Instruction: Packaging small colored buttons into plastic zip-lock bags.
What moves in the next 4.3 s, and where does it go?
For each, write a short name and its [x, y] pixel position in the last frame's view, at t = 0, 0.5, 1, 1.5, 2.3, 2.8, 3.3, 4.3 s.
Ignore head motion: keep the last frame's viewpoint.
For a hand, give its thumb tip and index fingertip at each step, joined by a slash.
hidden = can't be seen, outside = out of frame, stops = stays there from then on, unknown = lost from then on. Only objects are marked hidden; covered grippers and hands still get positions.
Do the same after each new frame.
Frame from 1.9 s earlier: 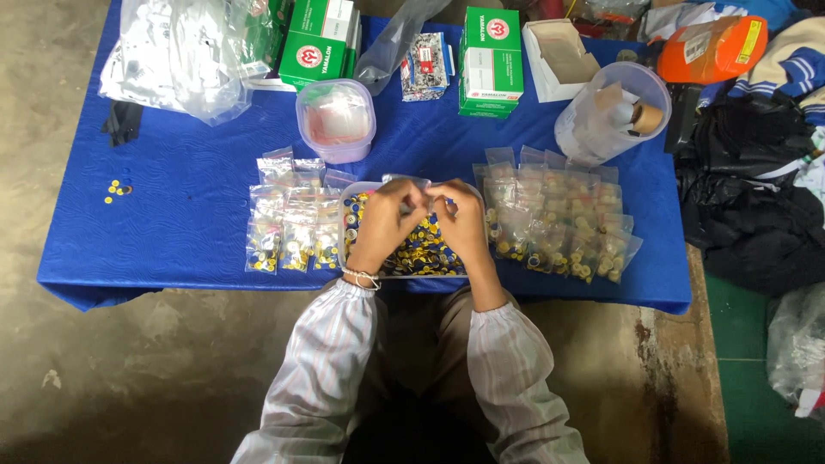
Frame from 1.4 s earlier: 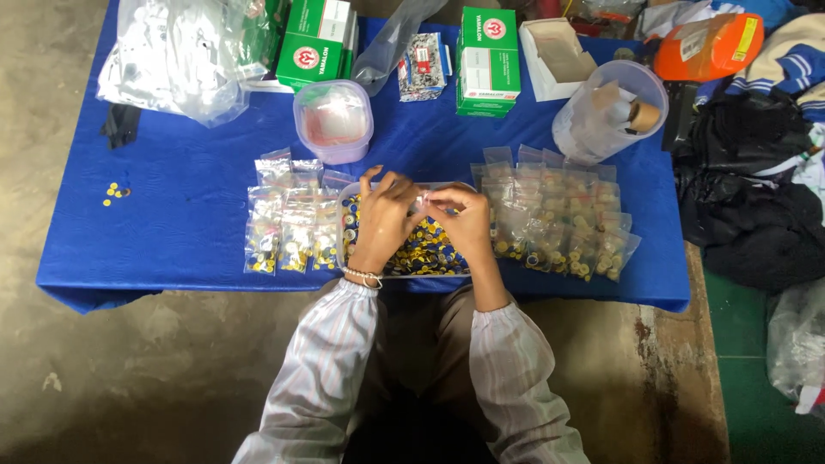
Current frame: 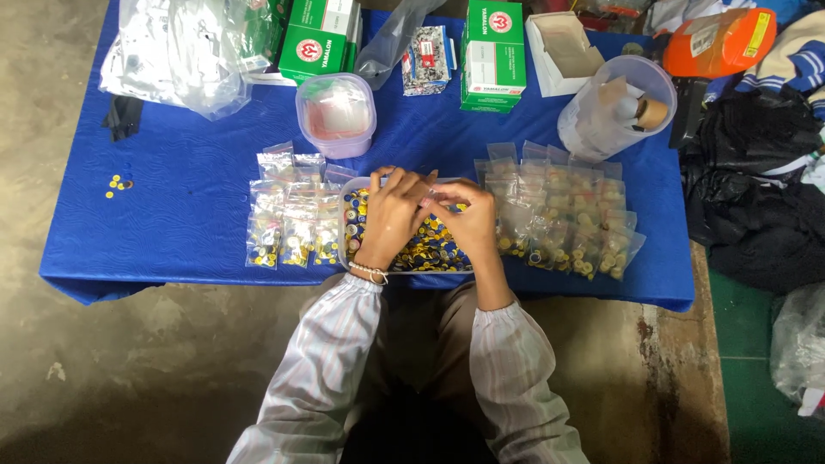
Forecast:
small clear zip-lock bag: [423, 193] [411, 189] [395, 188] [392, 186] [412, 202] [412, 204] [411, 201] [372, 168]
left hand: [439, 201]/[436, 181] [422, 186]/[420, 175] [411, 196]/[408, 177] [409, 194]/[404, 166] [419, 217]/[425, 193] [419, 214]/[424, 195] [420, 210]/[421, 192] [390, 168]/[375, 152]
right hand: [423, 199]/[431, 185] [451, 183]/[448, 177] [418, 249]/[427, 246] [407, 246]/[411, 241] [434, 208]/[433, 191] [431, 204]/[429, 189] [437, 201]/[425, 190] [424, 230]/[423, 226]

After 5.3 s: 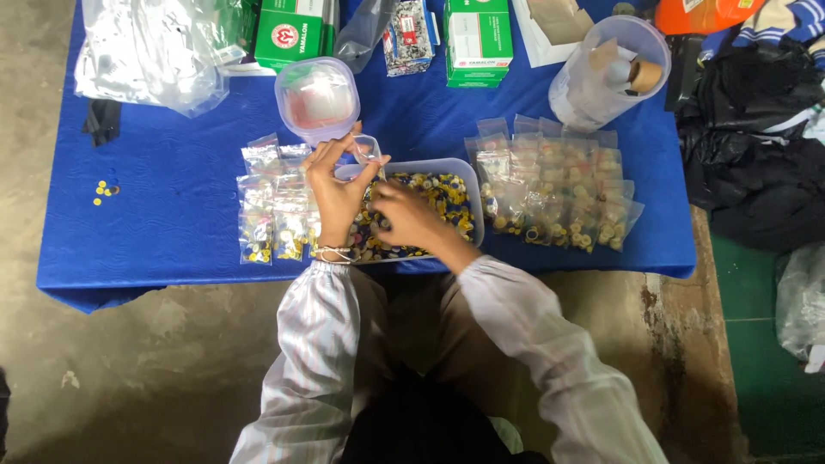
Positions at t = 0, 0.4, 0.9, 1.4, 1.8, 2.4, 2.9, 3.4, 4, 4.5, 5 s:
small clear zip-lock bag: [362, 153] [359, 151] [362, 153] [364, 152] [367, 153] [373, 155] [376, 157] [381, 163] [395, 177] stops
pink button: hidden hidden hidden [435, 177] [435, 177] [417, 207] [430, 208] [432, 197] [425, 176] [424, 177] [412, 168]
left hand: [384, 153]/[360, 125] [386, 160]/[360, 130] [388, 159]/[364, 131] [388, 158]/[364, 127] [392, 162]/[366, 127] [396, 165]/[373, 131] [396, 170]/[376, 131] [396, 178]/[385, 137] [407, 193]/[402, 162] [408, 184]/[401, 159] [406, 191]/[403, 164]
right hand: [375, 230]/[375, 216] [340, 237]/[353, 220] [409, 213]/[408, 210] [428, 215]/[425, 215] [415, 208]/[408, 198] [423, 209]/[407, 205] [427, 218]/[421, 202] [420, 205]/[418, 193] [413, 177]/[405, 161] [406, 180]/[405, 169] [415, 174]/[403, 161]

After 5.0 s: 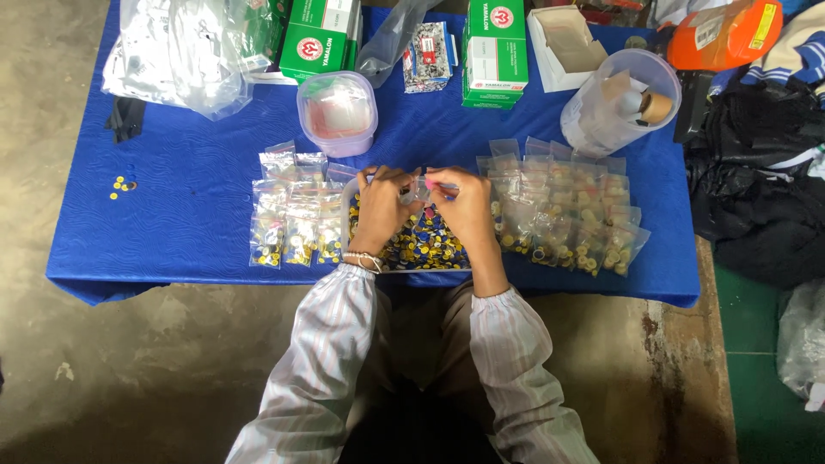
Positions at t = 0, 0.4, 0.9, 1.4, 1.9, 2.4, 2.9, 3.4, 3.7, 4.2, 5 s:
small clear zip-lock bag: [412, 191] [409, 189] [394, 175] [395, 175] [400, 188] [411, 196] [415, 196] [421, 194] [421, 193] [435, 180] [433, 178]
pink button: [429, 183] [413, 185] [395, 173] [398, 173] [401, 186] [412, 192] hidden hidden hidden hidden hidden
left hand: [420, 205]/[419, 179] [418, 193]/[418, 167] [402, 181]/[398, 170] [403, 181]/[396, 156] [406, 196]/[404, 176] [417, 211]/[419, 185] [417, 211]/[421, 185] [424, 209]/[421, 184] [426, 207]/[421, 181] [439, 203]/[439, 186] [437, 209]/[434, 192]
right hand: [432, 189]/[422, 175] [430, 186]/[429, 168] [425, 219]/[424, 215] [406, 234]/[407, 231] [435, 199]/[432, 187] [428, 196]/[425, 180] [431, 196]/[428, 186] [436, 182]/[430, 170] [430, 183]/[429, 176] [449, 176]/[446, 174] [446, 171]/[444, 171]

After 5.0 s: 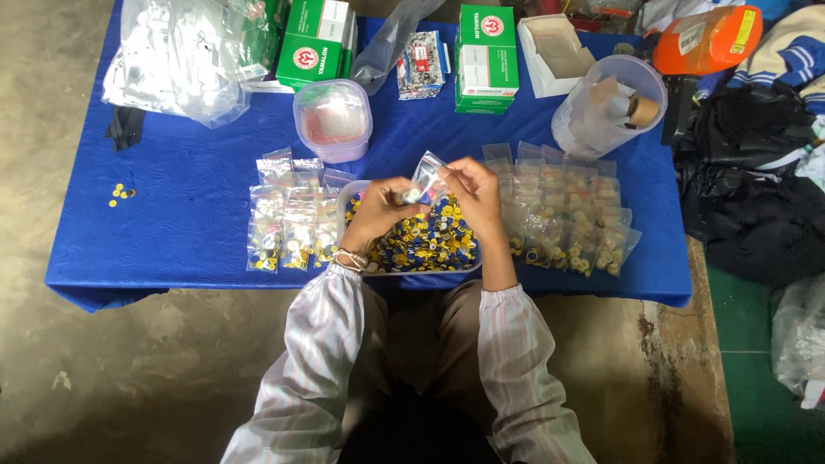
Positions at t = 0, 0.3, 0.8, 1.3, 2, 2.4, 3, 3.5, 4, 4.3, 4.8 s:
small clear zip-lock bag: [427, 180] [431, 181] [423, 185] [394, 176] [380, 173] [387, 179] [409, 196] [409, 197] [410, 193] [431, 182] [430, 183]
left hand: [431, 210]/[428, 194] [416, 187]/[424, 190] [433, 205]/[409, 153] [405, 177]/[402, 168] [403, 177]/[377, 141] [401, 180]/[391, 148] [411, 208]/[419, 174] [416, 210]/[419, 182] [424, 206]/[419, 165] [433, 205]/[433, 195] [436, 205]/[430, 206]
right hand: [439, 174]/[438, 174] [445, 167]/[444, 168] [429, 185]/[427, 183] [436, 169]/[432, 168] [400, 219]/[404, 222] [416, 208]/[415, 200] [426, 198]/[423, 188] [421, 196]/[422, 185] [422, 200]/[420, 193] [448, 175]/[446, 174] [443, 173]/[442, 172]

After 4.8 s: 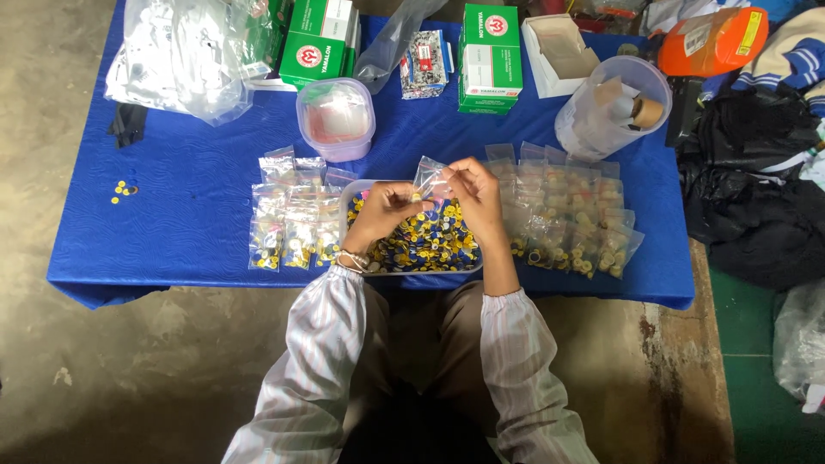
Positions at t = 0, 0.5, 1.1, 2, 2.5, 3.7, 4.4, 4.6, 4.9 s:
small clear zip-lock bag: [432, 183] [433, 190] [428, 201] [428, 198] [437, 192] [265, 243] [268, 239] stops
left hand: [438, 205]/[432, 206] [429, 193]/[433, 182] [419, 186]/[422, 195] [414, 181]/[421, 189] [426, 197]/[429, 196] [253, 260]/[235, 242] [270, 275]/[246, 239] [260, 220]/[247, 198] [331, 135]/[324, 139]
right hand: [445, 173]/[445, 172] [444, 180]/[439, 178] [436, 189]/[434, 190] [440, 186]/[439, 187] [449, 173]/[448, 180] [460, 165]/[456, 167] [464, 164]/[460, 164] [468, 160]/[464, 161] [472, 159]/[468, 160]

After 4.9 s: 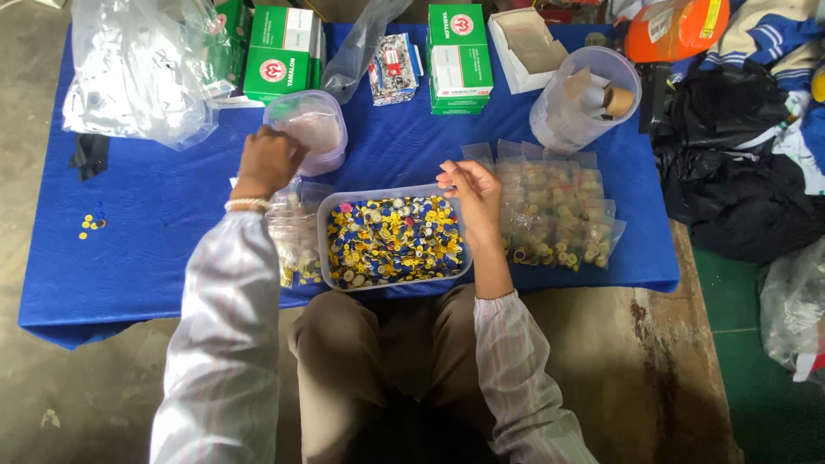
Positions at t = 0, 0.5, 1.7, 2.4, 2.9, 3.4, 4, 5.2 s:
small clear zip-lock bag: hidden [310, 127] [383, 194] [395, 202] [396, 197] [398, 201] [394, 202] [373, 193]
left hand: [304, 149]/[297, 154] [328, 142]/[304, 148] [407, 212]/[398, 201] [397, 206]/[387, 213] [407, 227]/[395, 163] [396, 218]/[394, 196] [397, 215]/[394, 195] [398, 204]/[376, 172]
right hand: [447, 165]/[444, 166] [449, 165]/[445, 167] [404, 199]/[401, 197] [397, 202]/[404, 201] [410, 198]/[416, 189] [413, 195]/[415, 191] [406, 207]/[402, 195] [380, 215]/[383, 215]

